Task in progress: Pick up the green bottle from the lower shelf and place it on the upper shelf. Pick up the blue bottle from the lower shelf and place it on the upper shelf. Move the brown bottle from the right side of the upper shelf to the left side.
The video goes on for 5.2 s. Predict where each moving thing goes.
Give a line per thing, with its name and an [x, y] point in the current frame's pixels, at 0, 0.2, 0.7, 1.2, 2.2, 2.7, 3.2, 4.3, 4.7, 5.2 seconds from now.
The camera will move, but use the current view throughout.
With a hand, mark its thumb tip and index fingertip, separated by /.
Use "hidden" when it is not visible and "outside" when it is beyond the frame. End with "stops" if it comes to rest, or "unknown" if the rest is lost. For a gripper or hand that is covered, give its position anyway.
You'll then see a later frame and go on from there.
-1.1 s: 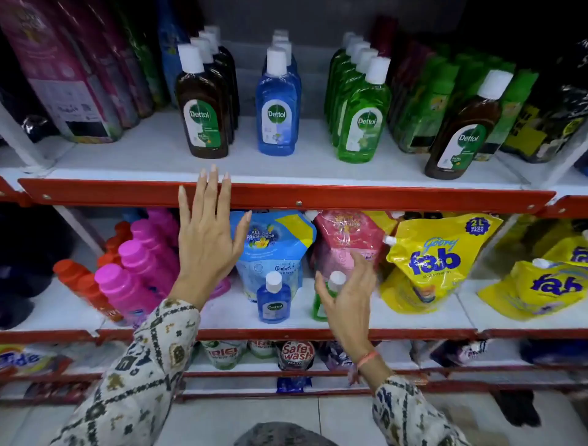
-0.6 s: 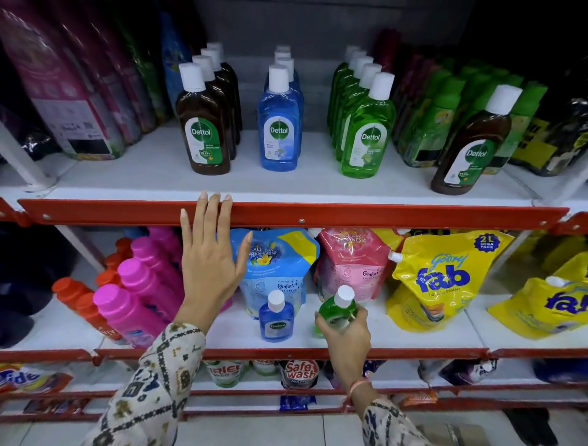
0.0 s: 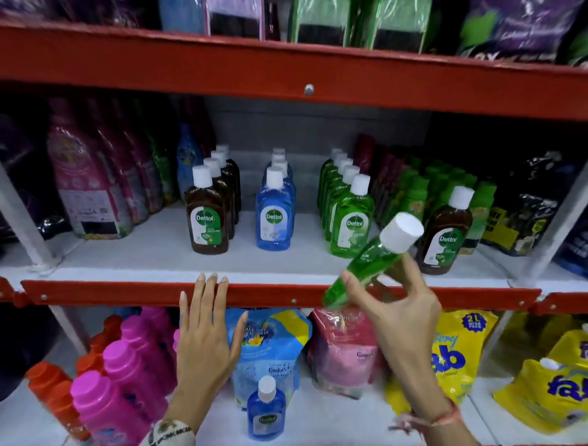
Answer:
green Dettol bottle: [369, 263] [364, 230] [353, 237] stops
blue Dettol bottle: [266, 410] [266, 410] [266, 410] [266, 410] [278, 365] [283, 229] [274, 234] stops
brown Dettol bottle: [445, 234] [445, 234] [445, 234] [445, 234] [445, 234] [445, 234] [445, 234] [444, 234] [351, 223] [200, 230]
left hand: [242, 312]/[220, 279] [241, 313]/[222, 281] [241, 312]/[221, 281] [238, 310]/[219, 281] [234, 305]/[220, 277] [233, 310]/[221, 282] [235, 310]/[223, 281] [252, 299]/[234, 280] [217, 289]/[199, 271] [165, 297]/[158, 270]
right hand: [345, 274]/[376, 247] [342, 235]/[381, 210] [338, 240]/[362, 236] [310, 311]/[338, 288] [253, 379]/[292, 347] [263, 228]/[302, 206] [254, 228]/[289, 210] [420, 242]/[466, 245] [318, 241]/[367, 222] [171, 244]/[221, 230]

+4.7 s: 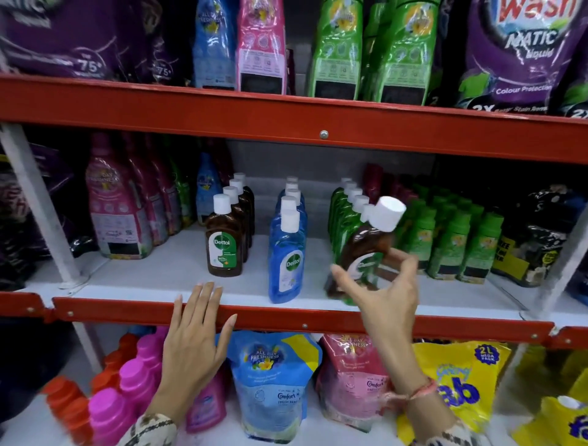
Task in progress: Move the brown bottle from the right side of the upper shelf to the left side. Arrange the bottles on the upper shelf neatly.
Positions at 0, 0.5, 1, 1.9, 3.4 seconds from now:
brown Dettol bottle: [364, 252] [219, 253] [216, 255] [221, 258] [221, 258]
left hand: [234, 311]/[217, 293] [186, 317]/[179, 291] [184, 281]/[196, 256] [252, 267]/[275, 262] [360, 251]/[360, 262]
right hand: [333, 269]/[380, 251] [194, 266]/[239, 254] [217, 253]/[240, 256] [313, 252]/[296, 274] [405, 262]/[388, 289]

